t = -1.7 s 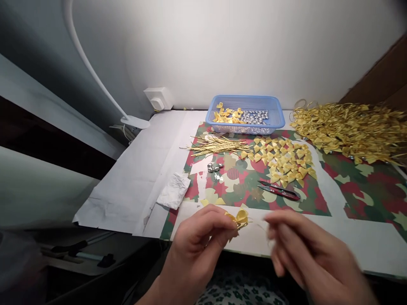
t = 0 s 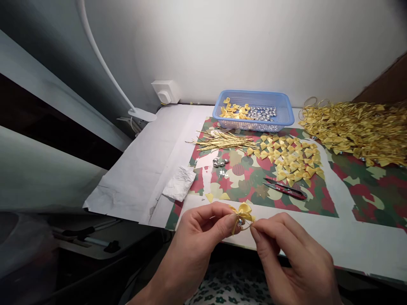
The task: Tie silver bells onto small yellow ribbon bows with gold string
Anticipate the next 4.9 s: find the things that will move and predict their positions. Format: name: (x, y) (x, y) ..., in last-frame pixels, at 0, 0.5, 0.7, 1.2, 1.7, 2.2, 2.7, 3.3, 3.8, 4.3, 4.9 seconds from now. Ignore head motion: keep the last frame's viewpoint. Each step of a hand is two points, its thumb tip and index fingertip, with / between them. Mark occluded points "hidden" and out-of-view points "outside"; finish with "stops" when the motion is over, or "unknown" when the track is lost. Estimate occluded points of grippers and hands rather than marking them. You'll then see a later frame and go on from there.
yellow ribbon bow with silver bell and gold string: (243, 214) (243, 215) (243, 215) (246, 220) (248, 219) (248, 219) (248, 221) (254, 221) stops
left hand: (240, 214)/(243, 222) (242, 215)/(245, 223) (240, 216)/(243, 226) (247, 222)/(248, 233) (246, 220)/(248, 230) (245, 222)/(245, 232) (247, 222)/(246, 232) (253, 227)/(253, 236) (250, 225)/(249, 236) (250, 224)/(249, 229) (252, 223)/(250, 231)
right hand: (260, 232)/(253, 237) (259, 233)/(250, 234) (258, 233)/(249, 235) (257, 232)/(248, 235) (261, 230)/(253, 235) (259, 226)/(253, 234) (257, 225)/(252, 235) (255, 225)/(252, 233) (261, 226)/(257, 236) (260, 223)/(255, 232) (254, 222)/(253, 226)

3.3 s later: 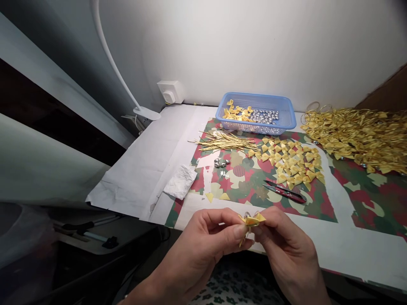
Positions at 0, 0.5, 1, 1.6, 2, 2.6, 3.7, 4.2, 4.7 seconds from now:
yellow ribbon bow with silver bell and gold string: (252, 220) (251, 221) (251, 220) (251, 218) (253, 221) (248, 219) (233, 196) stops
left hand: (252, 226)/(252, 234) (249, 224)/(247, 234) (249, 223)/(248, 228) (251, 222)/(249, 230) (249, 228)/(256, 234) (240, 230)/(253, 235) (230, 199)/(232, 206) (234, 201)/(235, 209) (225, 208)/(238, 210)
right hand: (254, 225)/(250, 233) (259, 226)/(256, 236) (259, 223)/(254, 231) (253, 222)/(252, 225) (270, 228)/(264, 207) (276, 230)/(265, 223) (285, 227)/(276, 231) (245, 201)/(240, 208) (235, 218)/(229, 225)

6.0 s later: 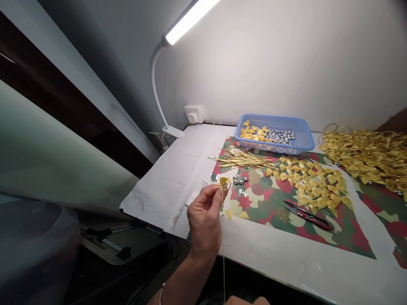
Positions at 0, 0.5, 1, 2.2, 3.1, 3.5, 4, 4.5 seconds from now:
yellow ribbon bow with silver bell and gold string: (225, 184) (200, 166) (261, 226) (273, 250) (276, 253) (276, 256) (276, 248) (273, 247)
left hand: (224, 189)/(224, 189) (198, 170)/(198, 170) (260, 225)/(263, 234) (271, 259)/(272, 232) (274, 254)/(279, 273) (276, 250)/(281, 261) (276, 245)/(275, 253) (275, 242)/(273, 249)

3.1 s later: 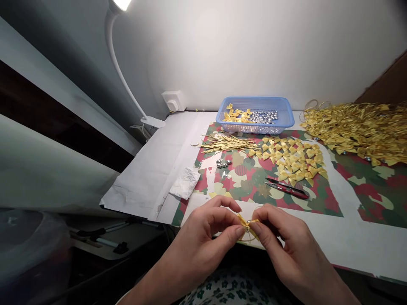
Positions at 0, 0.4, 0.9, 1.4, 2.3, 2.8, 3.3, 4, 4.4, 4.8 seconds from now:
yellow ribbon bow with silver bell and gold string: (247, 226) (247, 229) (245, 222) (245, 221) (249, 220) (249, 219) (249, 220) (252, 216) (249, 206) (236, 210)
left hand: (245, 228)/(249, 244) (246, 223)/(251, 233) (245, 219)/(245, 226) (245, 217)/(244, 223) (248, 214)/(248, 222) (248, 214)/(248, 224) (246, 214)/(247, 226) (254, 217)/(250, 224) (239, 210)/(245, 218) (228, 202)/(231, 212)
right hand: (255, 221)/(257, 239) (253, 220)/(257, 238) (266, 236)/(253, 231) (256, 228)/(250, 229) (261, 231)/(253, 232) (258, 228)/(252, 233) (257, 224)/(254, 234) (261, 218)/(260, 211) (255, 221)/(243, 215) (321, 258)/(312, 249)

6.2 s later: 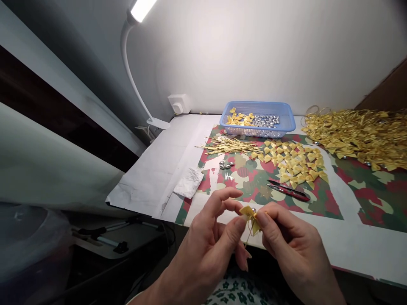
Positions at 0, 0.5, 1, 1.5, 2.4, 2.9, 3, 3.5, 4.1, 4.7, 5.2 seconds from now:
yellow ribbon bow with silver bell and gold string: (251, 217) (236, 202) (246, 210) (252, 213) (252, 214) (249, 209) (247, 208) (247, 207) (245, 209) (245, 211) (244, 214)
left hand: (247, 214)/(246, 199) (234, 193)/(230, 204) (243, 197)/(237, 211) (244, 202)/(246, 203) (249, 210)/(252, 203) (244, 209)/(252, 223) (246, 209)/(250, 221) (250, 211)/(250, 218) (249, 211)/(247, 215) stops

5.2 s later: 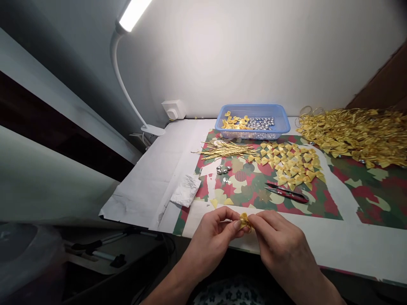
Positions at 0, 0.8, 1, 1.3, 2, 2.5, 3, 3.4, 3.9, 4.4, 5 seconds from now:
yellow ribbon bow with silver bell and gold string: (244, 221) (246, 215) (244, 213) (243, 215) (237, 212) (256, 214) (258, 209) (259, 205) (254, 203) (252, 202) (250, 199)
left hand: (250, 218)/(246, 225) (243, 219)/(251, 225) (240, 220)/(252, 229) (240, 218)/(246, 226) (231, 212)/(231, 220) (225, 207)/(225, 216) (251, 211)/(255, 208) (256, 202)/(254, 212) (243, 197)/(241, 206) (244, 199)/(244, 209) (249, 206)/(250, 213)
right hand: (259, 222)/(247, 224) (255, 219)/(244, 214) (254, 218)/(243, 218) (254, 213)/(248, 216) (297, 188)/(296, 195) (308, 190)/(308, 193) unknown

